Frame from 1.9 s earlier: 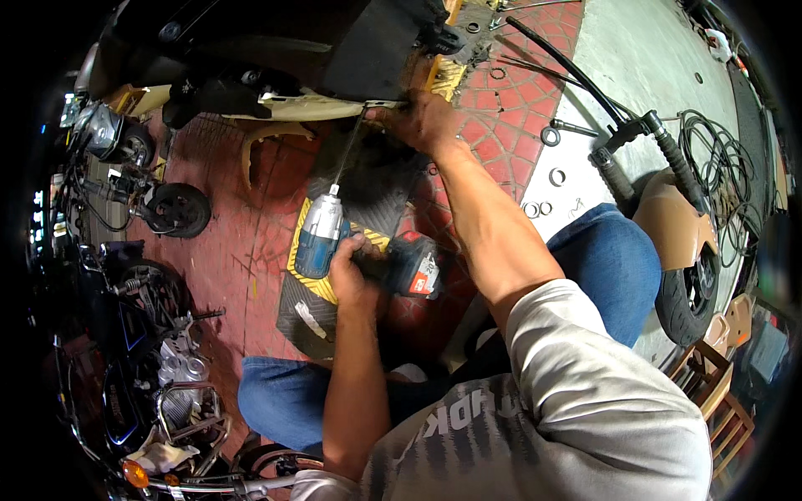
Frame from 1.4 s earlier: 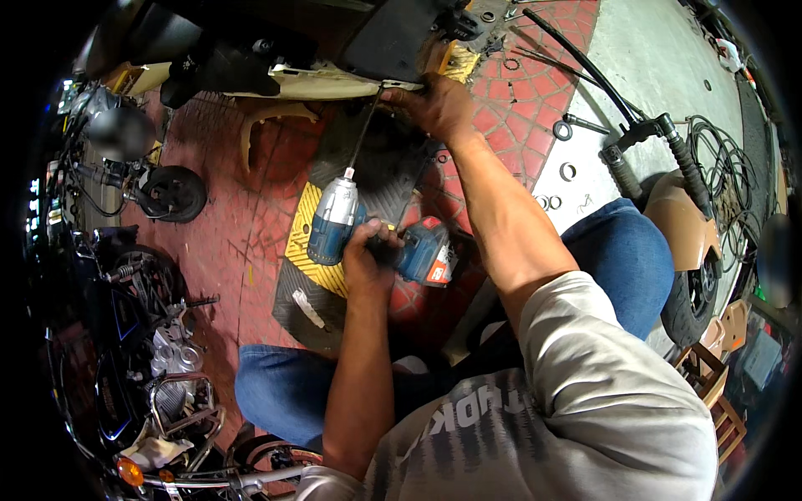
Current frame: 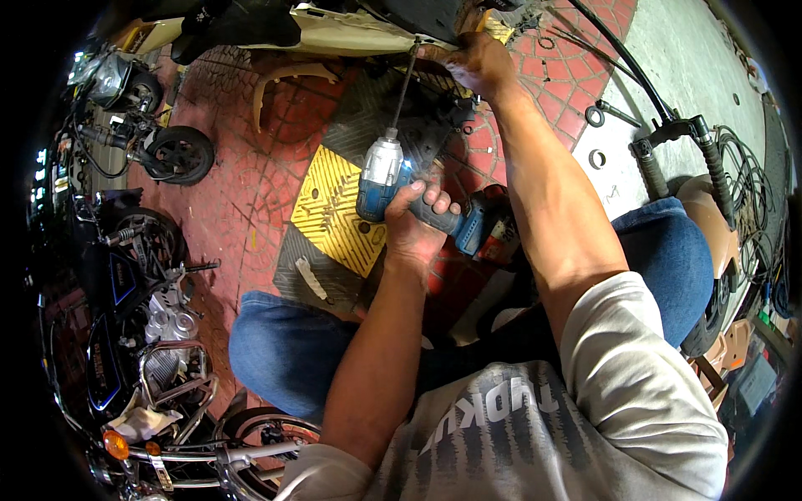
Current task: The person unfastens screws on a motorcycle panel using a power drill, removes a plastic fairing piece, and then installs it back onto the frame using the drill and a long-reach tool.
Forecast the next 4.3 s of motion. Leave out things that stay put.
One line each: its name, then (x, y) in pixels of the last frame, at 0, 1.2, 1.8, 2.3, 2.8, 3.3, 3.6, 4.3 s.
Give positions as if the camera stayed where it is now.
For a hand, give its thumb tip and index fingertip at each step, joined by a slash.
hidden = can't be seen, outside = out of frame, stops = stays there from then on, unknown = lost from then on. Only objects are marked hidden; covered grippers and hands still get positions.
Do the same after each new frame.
blue and silver cordless impact drill with long bit: (399, 190) (445, 197) (429, 192) (421, 193) (418, 192) (381, 188) (379, 184) (399, 183)
left hand: (419, 186)/(422, 177) (484, 176)/(483, 168) (465, 179)/(457, 167) (454, 182)/(445, 171) (448, 183)/(442, 171) (411, 182)/(411, 170) (409, 185)/(409, 172) (429, 180)/(428, 168)
right hand: (442, 54)/(461, 48) (426, 53)/(450, 41) (425, 52)/(462, 55) (429, 55)/(461, 48) (427, 54)/(462, 52) (442, 37)/(434, 45) (439, 43)/(429, 52) (464, 38)/(439, 44)

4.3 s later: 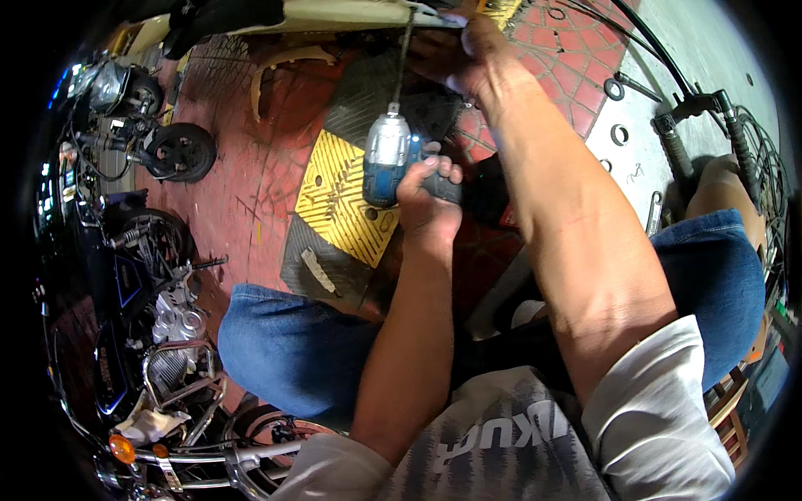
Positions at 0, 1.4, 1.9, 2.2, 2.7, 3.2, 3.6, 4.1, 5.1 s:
blue and silver cordless impact drill with long bit: (400, 165) (416, 162) (416, 159) (409, 163) (408, 163) (403, 160) (406, 162) (414, 161) (391, 180)
left hand: (432, 160)/(430, 147) (452, 155)/(449, 143) (451, 154)/(450, 142) (447, 156)/(445, 144) (447, 157)/(442, 144) (443, 156)/(439, 143) (446, 154)/(445, 149) (455, 154)/(453, 140) (423, 180)/(436, 178)
right hand: (460, 4)/(432, 13) (436, 13)/(423, 12) (438, 19)/(421, 19) (428, 29)/(421, 27) (431, 26)/(418, 23) outside/(406, 13) outside/(418, 5) outside/(417, 10) (374, 63)/(384, 77)

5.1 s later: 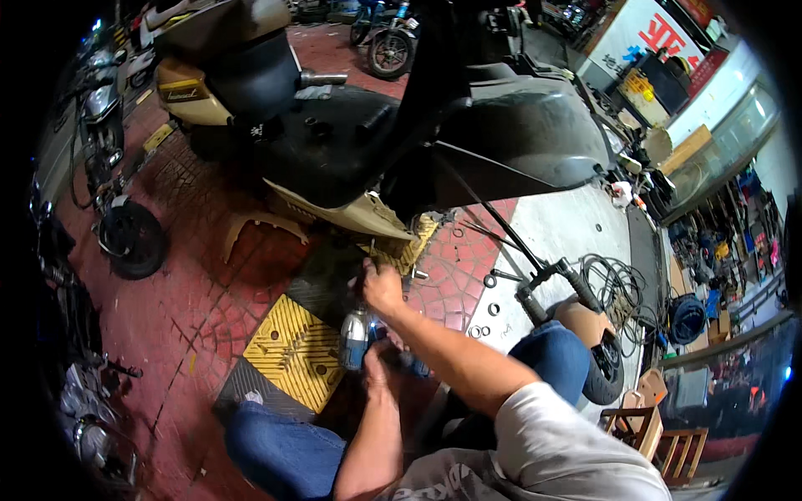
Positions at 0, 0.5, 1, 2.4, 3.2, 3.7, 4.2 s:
blue and silver cordless impact drill with long bit: (361, 339) (479, 315) (560, 335) (526, 358) (513, 364) (515, 366) (514, 358)
left hand: (384, 341)/(392, 340) (487, 335)/(483, 319) (501, 320)/(503, 318) (470, 284)/(472, 287) (434, 301)/(444, 300) (437, 300)/(444, 303) (443, 296)/(446, 301)
right hand: (367, 260)/(364, 270) (500, 350)/(489, 318) (544, 341)/(557, 327) (514, 371)/(521, 356) (511, 371)/(510, 361) (509, 372)/(510, 360) (510, 364)/(516, 347)

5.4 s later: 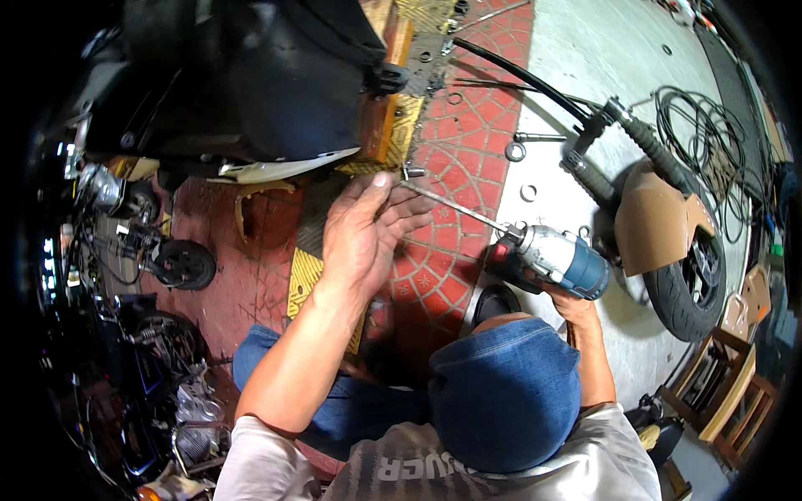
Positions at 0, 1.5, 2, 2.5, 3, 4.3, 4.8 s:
blue and silver cordless impact drill with long bit: (554, 261) (591, 267) (595, 249) (563, 262) (563, 259) (479, 171) (466, 154)
left hand: (382, 176)/(398, 180) (449, 136)/(435, 136) (438, 139)/(447, 140) (403, 149)/(416, 154) (389, 162)/(396, 162) (171, 149)/(188, 145) (181, 129)/(189, 140)
right hand: (529, 278)/(538, 253) (569, 255)/(579, 248) (571, 246)/(583, 230) (547, 278)/(549, 258) (543, 275)/(545, 256) (439, 206)/(433, 153) (426, 191)/(431, 135)

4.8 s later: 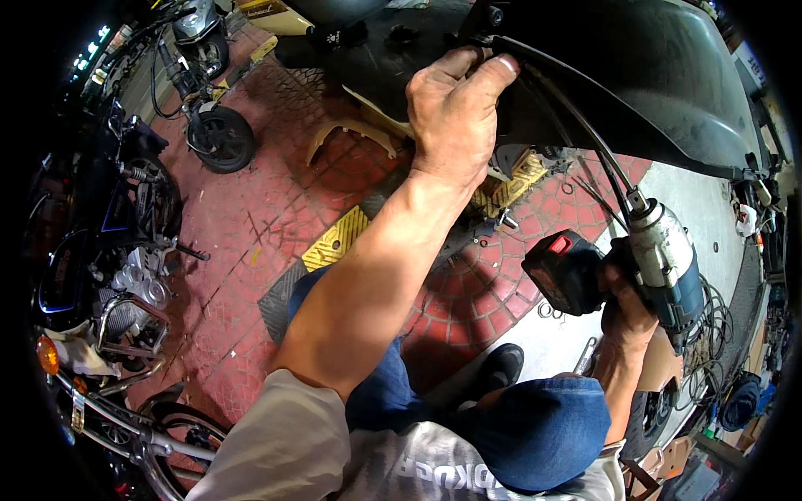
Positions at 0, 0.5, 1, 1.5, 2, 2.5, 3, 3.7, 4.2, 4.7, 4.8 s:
blue and silver cordless impact drill with long bit: (643, 267) (662, 259) (687, 260) (683, 258) (683, 252) (676, 250) (666, 244) (667, 278) hidden hidden hidden
left hand: (507, 64)/(504, 79) (515, 76)/(514, 82) (522, 80)/(506, 79) (524, 76)/(485, 51) (519, 74)/(489, 62) (522, 73)/(484, 45) (549, 87)/(476, 55) (565, 130)/(469, 64) (359, 272)/(404, 272) unknown
right hand: (613, 270)/(624, 239) (632, 270)/(638, 234) (657, 271)/(659, 250) (654, 269)/(656, 256) (647, 259)/(652, 250) (638, 257)/(641, 236) (632, 251)/(638, 234) (596, 242)/(612, 206) (754, 343)/(758, 255) unknown

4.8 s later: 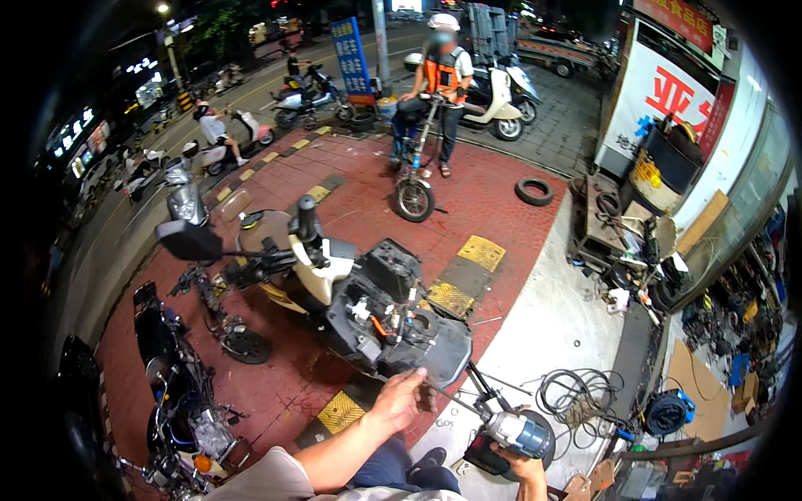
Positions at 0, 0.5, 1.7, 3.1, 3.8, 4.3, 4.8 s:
blue and silver cordless impact drill with long bit: (516, 437) (509, 393) (564, 243) (491, 315) (482, 340) stops
left hand: (420, 371)/(429, 383) (418, 309)/(424, 322) (529, 163)/(529, 170) (493, 303)/(481, 308) (483, 328)/(471, 332) stops
right hand: (491, 448)/(500, 431) (488, 404)/(494, 391) (576, 247)/(557, 231) (443, 285)/(430, 283) (424, 306)/(408, 299) (417, 310)/(403, 303) (415, 308)/(402, 305)

